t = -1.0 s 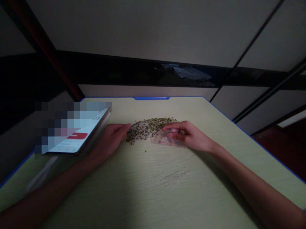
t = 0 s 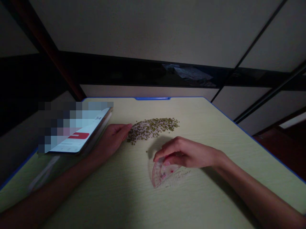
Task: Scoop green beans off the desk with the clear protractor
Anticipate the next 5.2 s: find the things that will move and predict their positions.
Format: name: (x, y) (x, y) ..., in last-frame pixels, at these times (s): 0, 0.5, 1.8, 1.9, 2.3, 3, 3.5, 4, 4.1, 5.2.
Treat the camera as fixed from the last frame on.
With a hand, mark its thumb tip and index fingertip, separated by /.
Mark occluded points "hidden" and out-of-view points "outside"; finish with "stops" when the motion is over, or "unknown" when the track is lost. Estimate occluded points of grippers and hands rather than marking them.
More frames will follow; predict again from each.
clear plastic protractor: (164, 172) (156, 153) (177, 137) (181, 133) (164, 141) (170, 134) (177, 135) (177, 134) (175, 133) (171, 129)
right hand: (164, 165)/(154, 168) (157, 150)/(155, 148) (175, 132)/(175, 129) (176, 129)/(176, 127) (164, 136)/(162, 133) (173, 130)/(172, 128) (177, 129)/(175, 128) (176, 128)/(175, 127) stops

